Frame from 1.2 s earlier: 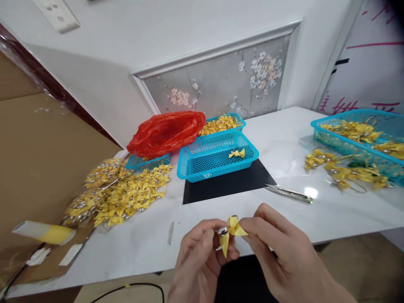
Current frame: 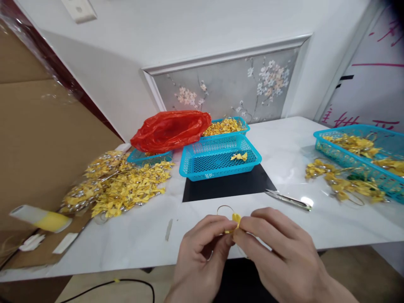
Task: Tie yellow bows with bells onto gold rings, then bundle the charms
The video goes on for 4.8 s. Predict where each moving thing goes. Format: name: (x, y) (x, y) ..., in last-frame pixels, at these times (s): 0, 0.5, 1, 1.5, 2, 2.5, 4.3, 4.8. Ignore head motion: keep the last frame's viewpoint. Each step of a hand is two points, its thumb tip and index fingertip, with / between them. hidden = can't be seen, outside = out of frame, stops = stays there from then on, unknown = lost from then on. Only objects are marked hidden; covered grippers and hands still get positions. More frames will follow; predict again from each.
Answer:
yellow bow with bell on gold ring: (234, 223) (229, 219) (237, 229) (239, 234) (241, 234) (241, 235) (244, 238) (242, 240)
left hand: (235, 233)/(246, 227) (221, 227)/(229, 225) (227, 235)/(231, 230) (228, 239)/(237, 238) (226, 239)/(231, 231) (227, 238)/(234, 234) (232, 257)/(245, 256) (230, 241)/(239, 248)

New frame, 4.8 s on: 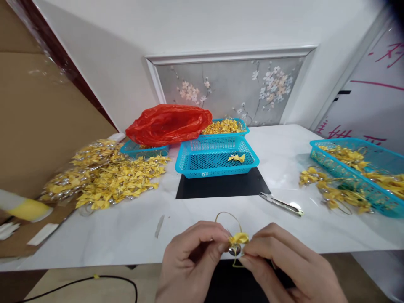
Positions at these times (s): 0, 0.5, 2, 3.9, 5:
yellow bow with bell on gold ring: (237, 241) (245, 251) (248, 262) (236, 229) (226, 246)
needle with yellow thread: hidden (246, 237) (263, 197) (227, 231) (256, 195)
left hand: (225, 241)/(234, 249) (231, 249)/(240, 261) (239, 252)/(248, 272) (226, 244)/(226, 220) (218, 245)/(211, 231)
right hand: (250, 250)/(244, 262) (244, 233)/(243, 247) (267, 202)/(271, 200) (239, 240)/(231, 243) (274, 184)/(267, 183)

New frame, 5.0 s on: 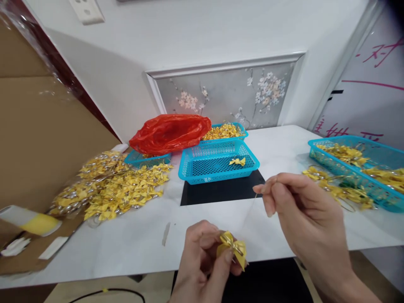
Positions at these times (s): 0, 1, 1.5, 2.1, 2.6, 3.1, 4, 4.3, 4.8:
yellow bow with bell on gold ring: (232, 248) (229, 235) (233, 240) (224, 235) (224, 233) (223, 234) (224, 238) (230, 238) (228, 226)
left hand: (225, 247)/(218, 234) (226, 242)/(232, 234) (231, 248)/(243, 255) (230, 245)/(235, 259) (219, 235)/(221, 253) (217, 229)/(225, 245) (217, 228)/(223, 238) (228, 236)/(234, 243) (225, 234)/(229, 247)

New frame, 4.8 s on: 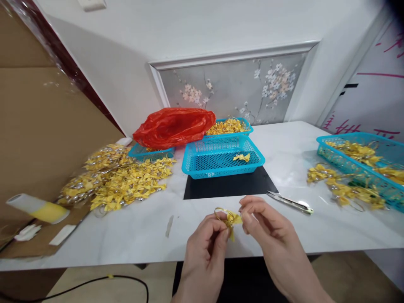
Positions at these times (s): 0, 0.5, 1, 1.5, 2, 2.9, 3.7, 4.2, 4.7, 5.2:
yellow bow with bell on gold ring: (231, 221) (226, 222) (230, 227) (234, 228) (238, 238) (237, 242) (239, 239) (235, 241) (229, 232) (228, 236)
needle with yellow thread: hidden hidden hidden hidden hidden hidden hidden (297, 214) (266, 220) (248, 224)
left hand: (228, 228)/(231, 241) (224, 224)/(228, 229) (220, 212)/(227, 221) (218, 215)/(219, 230) (237, 243)/(227, 215) (245, 244)/(243, 248) (242, 235)/(243, 249) (235, 234)/(238, 246) (231, 228)/(230, 231) (232, 238)/(235, 227)
right hand: (243, 215)/(241, 223) (243, 217)/(235, 227) (243, 219)/(241, 233) (244, 219)/(244, 230) (241, 223)/(243, 235) (245, 215)/(249, 231) (246, 224)/(245, 237) (307, 209)/(306, 221) (297, 198)/(297, 203) (287, 196)/(285, 193)

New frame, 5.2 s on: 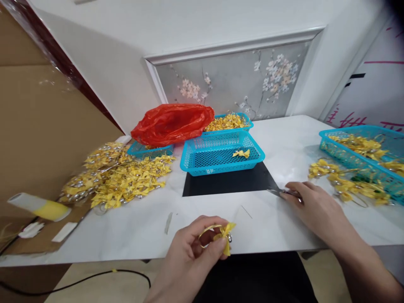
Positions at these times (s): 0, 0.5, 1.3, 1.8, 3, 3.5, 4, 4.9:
yellow bow with bell on gold ring: (225, 234) (230, 247) (230, 260) (229, 259) (225, 232) (225, 229) (224, 229) (232, 242)
metal thread snips: (287, 194) (256, 235) (256, 243) (255, 242) (276, 189) (280, 196) stops
left hand: (228, 236)/(231, 225) (233, 247)/(235, 237) (230, 258)/(229, 241) (232, 257)/(231, 242) (225, 233)/(223, 217) (225, 229)/(226, 216) (222, 229)/(222, 215) (233, 257)/(229, 220)
right hand: (286, 192)/(285, 189) (266, 237)/(246, 234) (254, 237)/(241, 234) (253, 236)/(241, 232) (274, 192)/(268, 187) (233, 228)/(234, 240) (245, 235)/(243, 242) (235, 230)/(237, 251)

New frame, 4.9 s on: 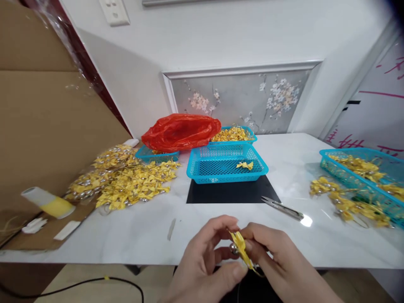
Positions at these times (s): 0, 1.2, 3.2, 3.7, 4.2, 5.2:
yellow bow with bell on gold ring: (241, 247) (235, 248) (166, 236) (166, 171) (168, 173) (173, 176)
left hand: (243, 260)/(238, 225) (230, 227)/(232, 245) (157, 233)/(157, 222) (167, 167)/(167, 164) (188, 165)/(185, 160) (53, 244)/(46, 237)
right hand: (243, 237)/(243, 258) (236, 228)/(240, 247) (221, 235)/(219, 231) unknown

